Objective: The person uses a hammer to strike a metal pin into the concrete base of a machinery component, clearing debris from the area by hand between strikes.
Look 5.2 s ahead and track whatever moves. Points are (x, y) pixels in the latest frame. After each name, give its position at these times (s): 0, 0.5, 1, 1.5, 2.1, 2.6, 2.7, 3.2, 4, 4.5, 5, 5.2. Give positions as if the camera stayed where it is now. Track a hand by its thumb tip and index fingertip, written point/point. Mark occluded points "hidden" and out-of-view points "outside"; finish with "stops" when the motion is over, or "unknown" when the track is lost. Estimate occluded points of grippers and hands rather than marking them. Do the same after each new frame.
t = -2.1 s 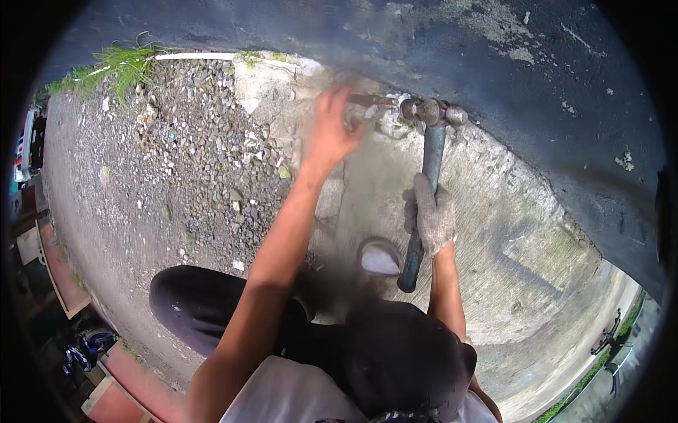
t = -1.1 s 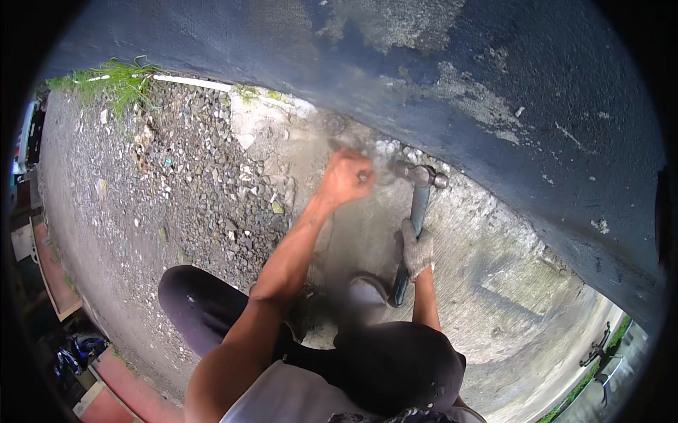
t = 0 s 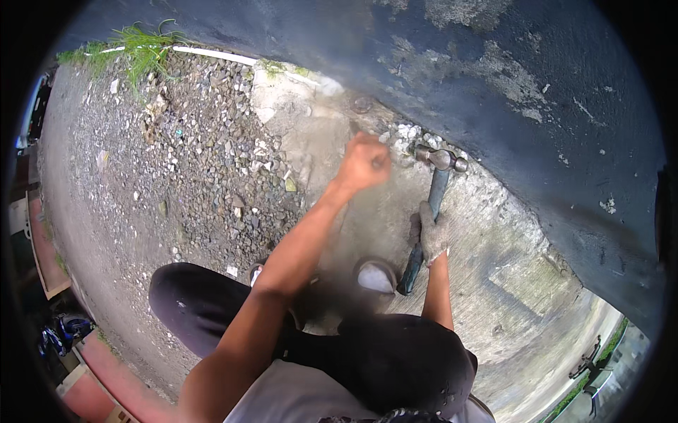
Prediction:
ball-peen hammer with blue handle: (432, 207) (436, 211) (427, 202) (410, 142) (403, 142) (403, 125) (414, 130) (401, 124) (455, 108) (416, 125) (405, 125) (514, 95)
metal chisel pin: (374, 160) (281, 107) (340, 73) (348, 84) (335, 72) (337, 79) (334, 76) (332, 75) (333, 82) (338, 81) stops
left hand: (385, 151)/(376, 159) (306, 91)/(297, 113) (355, 70)/(348, 72) (364, 87)/(366, 76) (344, 71)/(344, 61) (350, 80)/(351, 73) (346, 73)/(347, 65) (344, 78)/(346, 70) (347, 83)/(349, 74) (350, 79)/(352, 71) stops
right hand: (422, 201)/(421, 216) (429, 204)/(425, 218) (416, 199)/(413, 216) (384, 136)/(400, 156) (377, 135)/(394, 146) (374, 127)/(393, 151) (386, 126)/(404, 139) (376, 128)/(395, 137) (407, 86)/(419, 110) (381, 120)/(397, 141) (375, 119)/(394, 126) (430, 105)/(429, 122)

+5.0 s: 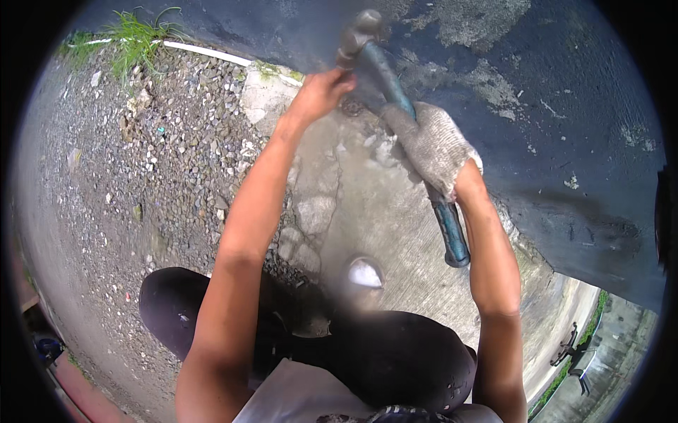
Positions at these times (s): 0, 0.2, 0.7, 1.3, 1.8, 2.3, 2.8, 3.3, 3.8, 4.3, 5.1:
ball-peen hammer with blue handle: (409, 118) (510, 93) (436, 103) (440, 114) (400, 125) (414, 107) (617, 159) (411, 189) (410, 223) (403, 223) (441, 227)
metal chisel pin: (339, 80) (338, 81) (334, 81) (335, 85) (324, 88) (335, 90) (335, 90) (329, 94) (348, 174) (267, 122) (386, 132)
left hand: (347, 83)/(348, 76) (347, 85)/(347, 77) (343, 82)/(344, 75) (341, 87)/(343, 79) (337, 104)/(329, 76) (290, 92)/(298, 65) (292, 97)/(298, 72) (337, 96)/(340, 79) (361, 172)/(353, 183) (274, 113)/(268, 127) (395, 127)/(391, 130)
right hand: (388, 112)/(396, 121) (458, 95)/(443, 112) (411, 102)/(416, 122) (420, 114)/(422, 129) (381, 122)/(390, 141) (388, 111)/(392, 125) (560, 94)/(520, 102) (396, 181)/(399, 196) (400, 216)/(395, 230) (392, 223)/(395, 233) (439, 224)/(424, 227)

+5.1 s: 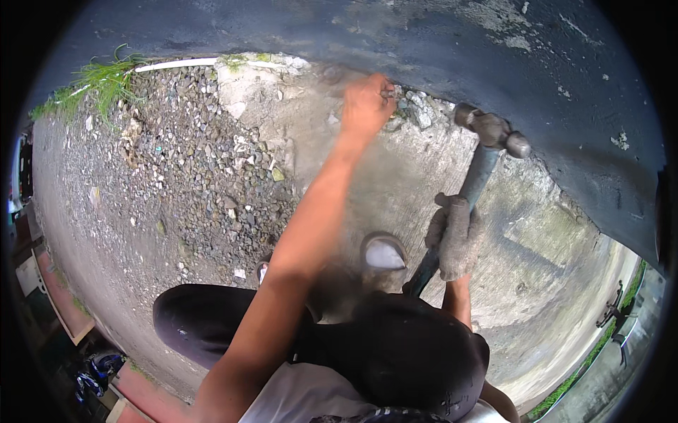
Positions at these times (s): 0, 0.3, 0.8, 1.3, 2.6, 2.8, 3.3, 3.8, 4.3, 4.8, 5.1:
ball-peen hammer with blue handle: (464, 201) (469, 192) (520, 244) (525, 238) (443, 171) (435, 176) (442, 187) (437, 185) (442, 181) (439, 182) (445, 181)
metal chisel pin: (376, 93) (377, 93) (365, 97) (366, 97) (370, 98) (348, 112) (328, 132) stops
large pale concrete chunk: (252, 95) (252, 95) (252, 95) (252, 95) (261, 101) (243, 111) (245, 108) (220, 112) (220, 117) (192, 125) (191, 130)
left hand: (391, 84)/(387, 88) (391, 88)/(383, 88) (375, 95)/(374, 89) (375, 95)/(375, 90) (372, 128)/(370, 85) (361, 138)/(369, 103) (292, 142)/(290, 141) (259, 143)/(246, 124) (241, 142)/(224, 133) (215, 125)/(202, 123) (235, 115)/(216, 120)
right hand: (461, 199)/(444, 201) (446, 182)/(426, 190) (470, 225)/(450, 221) (479, 216)/(452, 221) (436, 172)/(445, 178) (426, 174)/(434, 183) (429, 184)/(440, 192) (427, 186)/(438, 192) (429, 184)/(440, 190) (428, 196)/(437, 187) (433, 190)/(441, 189)

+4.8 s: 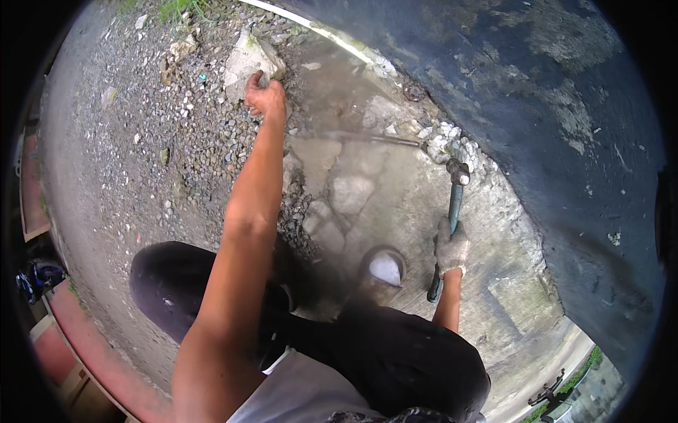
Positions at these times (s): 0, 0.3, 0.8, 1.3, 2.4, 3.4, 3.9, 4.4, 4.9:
ball-peen hammer with blue handle: (452, 222) (458, 224) (460, 224) (457, 227) (472, 152) (484, 138) (486, 142) (456, 237) (457, 213)
metal chisel pin: (373, 137) (373, 137) (379, 142) (385, 81) (400, 65) (416, 65) (416, 63) (378, 147) (407, 59)
large pale concrete chunk: (253, 70) (258, 72) (264, 78) stops
left hand: (273, 82)/(261, 73) (302, 82)/(280, 76) (395, 156)/(400, 141) (384, 73)/(382, 62) (407, 68)/(410, 59) (426, 74)/(428, 63) (428, 69)/(428, 61) (398, 136)/(382, 142) (429, 54)/(415, 65)
right hand: (439, 230)/(448, 226) (445, 227)/(451, 229) (447, 222)/(451, 229) (444, 225)/(449, 230) (461, 140)/(455, 154) (471, 127)/(468, 143) (471, 131)/(468, 152) (449, 227)/(440, 237) (450, 206)/(446, 216)

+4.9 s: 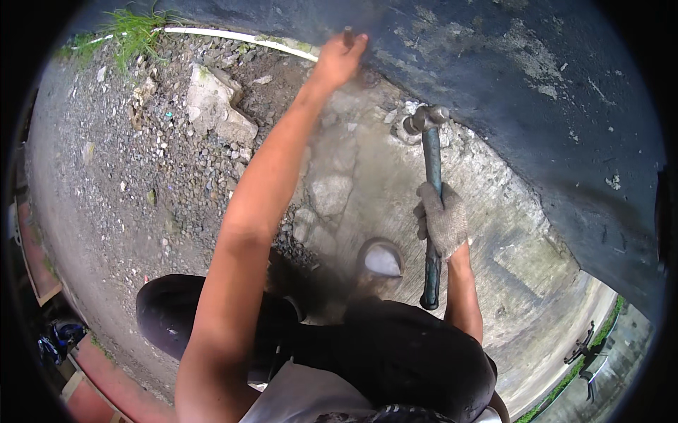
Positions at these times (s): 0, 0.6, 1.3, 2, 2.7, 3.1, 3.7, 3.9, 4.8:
ball-peen hammer with blue handle: (434, 190) (442, 111) (520, 104) (509, 97) (440, 220) (432, 218) (430, 217) (433, 219) (451, 197)
metal chisel pin: (347, 48) (363, 51) (364, 54) (362, 56) (325, 108) (319, 76) (322, 93) (417, 132) (405, 109)
left hand: (366, 36)/(356, 51) (377, 50)/(364, 49) (377, 49)/(364, 46) (369, 68)/(362, 56) (334, 97)/(323, 101) (342, 77)/(311, 80) (342, 82)/(333, 81) (427, 131)/(428, 134) (431, 107)/(413, 116)
right hand: (425, 185)/(423, 196) (429, 116)/(426, 115) (461, 115)/(477, 93) (450, 79)/(447, 94) (431, 213)/(432, 223) (417, 215)/(420, 222) (417, 217)/(422, 222) (419, 214)/(419, 221) (439, 200)/(426, 208)

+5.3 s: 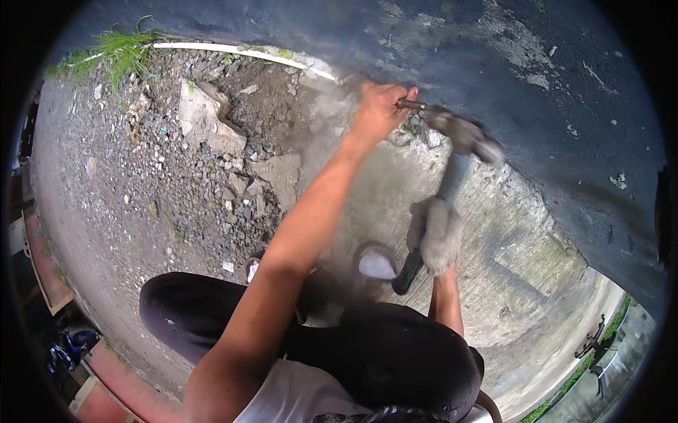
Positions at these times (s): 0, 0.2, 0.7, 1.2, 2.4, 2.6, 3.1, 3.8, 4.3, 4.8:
ball-peen hammer with blue handle: (445, 196) (420, 199) (447, 191) (433, 190) (505, 148) (409, 105) (545, 109) (464, 108) (640, 237) (485, 118)
metal chisel pin: (390, 100) (379, 92) (385, 99) (376, 110) (343, 58) (351, 61) (355, 57) (359, 65) (355, 63) (339, 64)
left hand: (416, 97)/(402, 103) (409, 90)/(394, 98) (413, 92)/(395, 101) (400, 105)/(386, 111) (361, 53)/(344, 63) (374, 68)/(357, 57) (379, 84)/(355, 58) (372, 96)/(358, 59) stops
right hand: (432, 201)/(420, 212) (423, 199)/(408, 212) (436, 194)/(426, 202) (425, 184)/(413, 199) (458, 163)/(435, 145) (384, 120)/(388, 129) (428, 113)/(418, 107) (401, 142)/(404, 127) (590, 214)/(504, 180) (514, 112)/(468, 131)

